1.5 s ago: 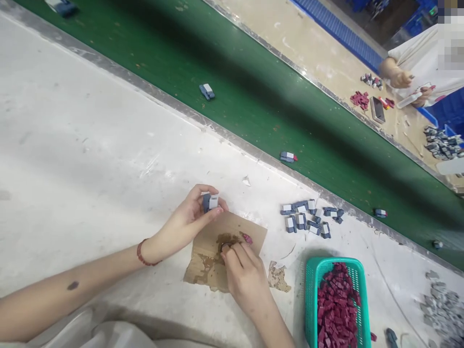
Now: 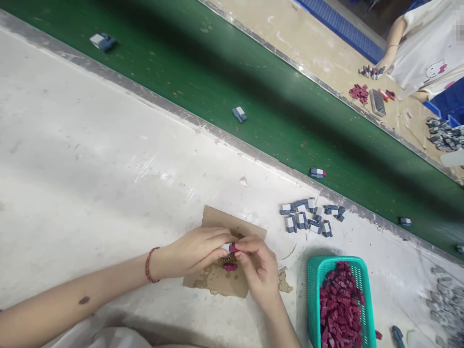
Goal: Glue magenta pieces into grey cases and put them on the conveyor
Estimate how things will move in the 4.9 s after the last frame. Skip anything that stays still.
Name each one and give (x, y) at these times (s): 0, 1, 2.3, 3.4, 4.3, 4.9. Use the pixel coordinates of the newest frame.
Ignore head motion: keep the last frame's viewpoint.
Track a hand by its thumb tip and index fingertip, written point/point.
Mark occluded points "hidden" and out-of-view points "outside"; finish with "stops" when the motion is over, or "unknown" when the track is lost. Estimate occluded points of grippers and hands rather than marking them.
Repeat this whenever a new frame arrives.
grey and blue case: (225, 248) (222, 249) (390, 201) stops
grey and blue case: (239, 114) (239, 114) (306, 153) (207, 221) (218, 223) (227, 246)
magenta plastic piece: (233, 248) (238, 255) hidden (397, 204) stops
magenta plastic piece: hidden hidden (355, 317) (220, 253) (221, 255) (240, 249)
left hand: (229, 249)/(234, 253) (228, 251)/(231, 251) (296, 144)/(298, 149) (225, 222)/(225, 217) (222, 226)/(227, 220) (227, 246)/(239, 244)
right hand: (239, 251)/(233, 251) (240, 253)/(232, 256) (353, 305)/(342, 301) (226, 256)/(221, 262) (227, 252)/(222, 266) (252, 244)/(248, 253)

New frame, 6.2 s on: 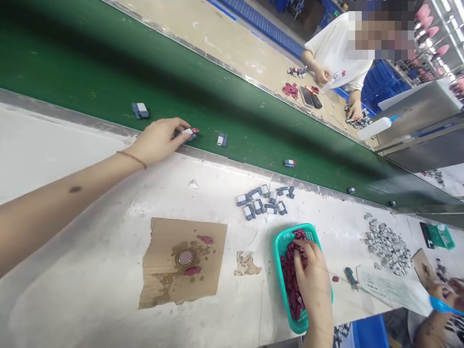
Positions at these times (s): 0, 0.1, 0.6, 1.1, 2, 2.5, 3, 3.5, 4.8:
grey and blue case: (188, 133) (190, 129) (277, 166) stops
grey and blue case: (222, 140) (222, 140) (237, 145) hidden hidden (159, 211) (167, 230) (174, 244) (165, 180)
grey and blue case: (140, 110) (140, 110) (140, 110) (172, 115) (174, 170) (162, 177) (162, 177) (162, 177) hidden
magenta plastic piece: (196, 130) (197, 128) (210, 132) stops
magenta plastic piece: hidden hidden (294, 246) (253, 247) (177, 254) (177, 254) (189, 246) (185, 242) (178, 178)
left hand: (188, 132)/(192, 131) (191, 127)/(194, 126) (235, 149)/(239, 149) (185, 114)/(189, 123) (187, 172)/(184, 174) (172, 215)/(175, 211) (170, 236)/(176, 228) (177, 248)/(185, 243) (172, 181)/(176, 175)
right hand: (296, 250)/(289, 243) (297, 251)/(287, 244) (296, 245)/(292, 238) (255, 244)/(256, 246) (188, 253)/(182, 267) (190, 250)/(185, 263) (197, 242)/(196, 250) (194, 235)/(195, 242) (281, 243)/(279, 245)

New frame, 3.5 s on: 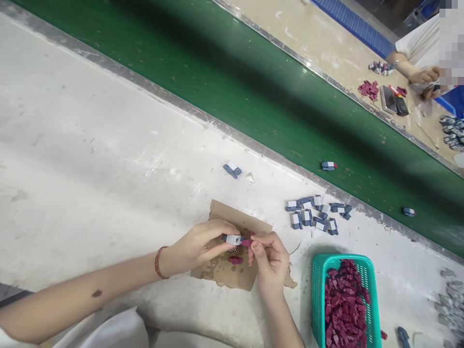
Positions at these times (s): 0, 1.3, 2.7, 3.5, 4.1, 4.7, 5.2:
grey and blue case: (232, 239) (247, 179) (384, 202) stops
grey and blue case: (232, 170) hidden (217, 212) (223, 224) (226, 225) (227, 234) (228, 238)
magenta plastic piece: (246, 243) (253, 177) (389, 204) stops
magenta plastic piece: hidden hidden (244, 250) (230, 245) (245, 242) (237, 231) (238, 236)
left hand: (232, 242)/(238, 238) (243, 178)/(244, 171) (229, 219)/(227, 212) (228, 229)/(230, 217) (229, 230)/(226, 225) (233, 237)/(236, 238) (232, 239)/(234, 245)
right hand: (255, 239)/(250, 244) (334, 275)/(328, 276) (245, 252)/(238, 251) (243, 254)/(227, 258) (250, 243)/(245, 244) (241, 238)/(238, 235) (240, 241)/(236, 241)

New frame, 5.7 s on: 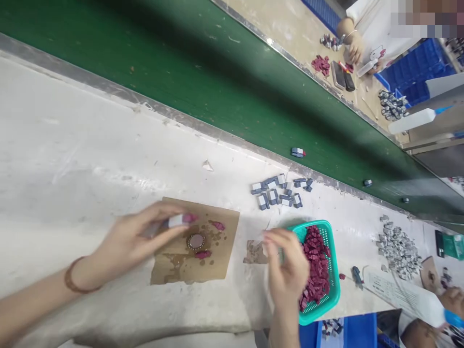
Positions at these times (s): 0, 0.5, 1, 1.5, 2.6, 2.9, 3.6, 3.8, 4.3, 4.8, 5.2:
grey and blue case: (176, 221) (206, 110) (338, 168) stops
grey and blue case: (257, 188) (257, 188) (258, 189) (246, 186) (169, 212) (171, 212) (180, 226) (179, 227) (178, 228) (175, 232) (163, 132)
magenta plastic piece: (188, 218) (217, 109) (325, 158) stops
magenta plastic piece: hidden hidden (315, 250) (262, 256) (169, 239) (171, 239) (184, 224) (182, 223) (184, 225) (184, 232) (178, 131)
left hand: (185, 222)/(189, 216) (214, 106)/(209, 107) (253, 196)/(264, 188) (246, 189)/(252, 187) (186, 211)/(182, 207) (189, 217)/(189, 208) (193, 231)/(200, 224) (193, 230)/(200, 226) (195, 229)/(200, 228) (198, 233)/(203, 228) (179, 139)/(175, 133)
right hand: (267, 240)/(257, 236) (302, 252)/(295, 248) (314, 253)/(313, 247) (269, 246)/(266, 259) (193, 234)/(194, 252) (195, 233)/(197, 251) (212, 217)/(215, 232) (210, 217)/(212, 231) (206, 223)/(208, 236) (207, 228)/(205, 236) (306, 245)/(298, 240)

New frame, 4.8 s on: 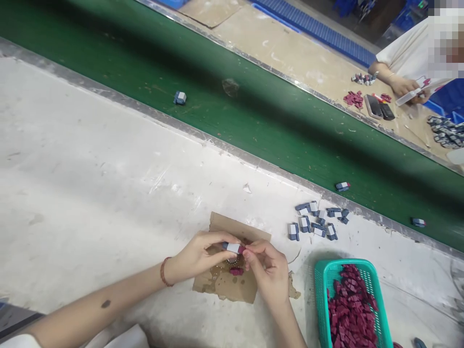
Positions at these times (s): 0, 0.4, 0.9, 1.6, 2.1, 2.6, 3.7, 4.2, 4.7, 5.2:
grey and blue case: (232, 247) (231, 171) (356, 191) stops
grey and blue case: (180, 98) (180, 98) (207, 110) (225, 160) (219, 216) (223, 225) (224, 245) (225, 250) (237, 263) (239, 162)
magenta plastic piece: (242, 249) (245, 172) (264, 130) (264, 130) (264, 130) (264, 130) (264, 130) (264, 130) hidden hidden
magenta plastic piece: hidden hidden hidden (284, 269) (230, 259) (229, 255) (237, 250) (235, 254) (241, 267) (254, 164)
left hand: (237, 251)/(240, 248) (234, 171)/(229, 166) (233, 127)/(226, 116) (225, 157)/(228, 158) (226, 220)/(228, 217) (227, 232)/(231, 227) (230, 254)/(233, 255) (231, 258)/(229, 261) (234, 270)/(227, 275) (246, 164)/(244, 162)
right hand: (246, 248)/(243, 256) (343, 288)/(334, 280) (342, 293)/(334, 292) (287, 260)/(283, 267) (233, 261)/(227, 269) (235, 258)/(230, 271) (245, 248)/(242, 253) (240, 253)/(233, 256) (239, 268)/(233, 275) (337, 286)/(331, 284)

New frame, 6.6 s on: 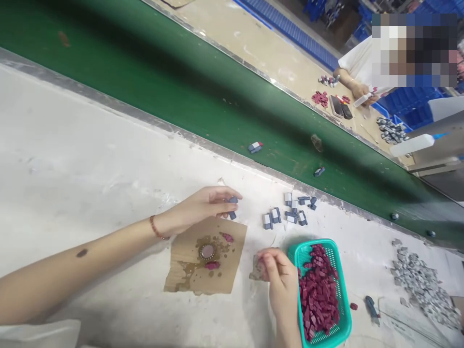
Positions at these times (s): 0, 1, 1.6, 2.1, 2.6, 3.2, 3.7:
grey and blue case: (231, 205) (196, 225) (195, 223) (197, 228) (201, 247) (199, 249) (208, 254)
magenta plastic piece: (261, 259) (210, 248) (202, 249) (213, 245) (210, 243) (208, 247) (220, 255)
left hand: (241, 206)/(241, 202) (199, 224)/(201, 219) (197, 220)/(202, 225) (199, 230)/(204, 231) (206, 247)/(205, 254) (205, 249)/(197, 260) (215, 251)/(209, 258)
right hand: (265, 252)/(259, 259) (210, 244)/(211, 251) (202, 247)/(204, 264) (214, 239)/(212, 252) (220, 236)/(220, 247) (211, 243)/(207, 255) (242, 262)/(234, 274)

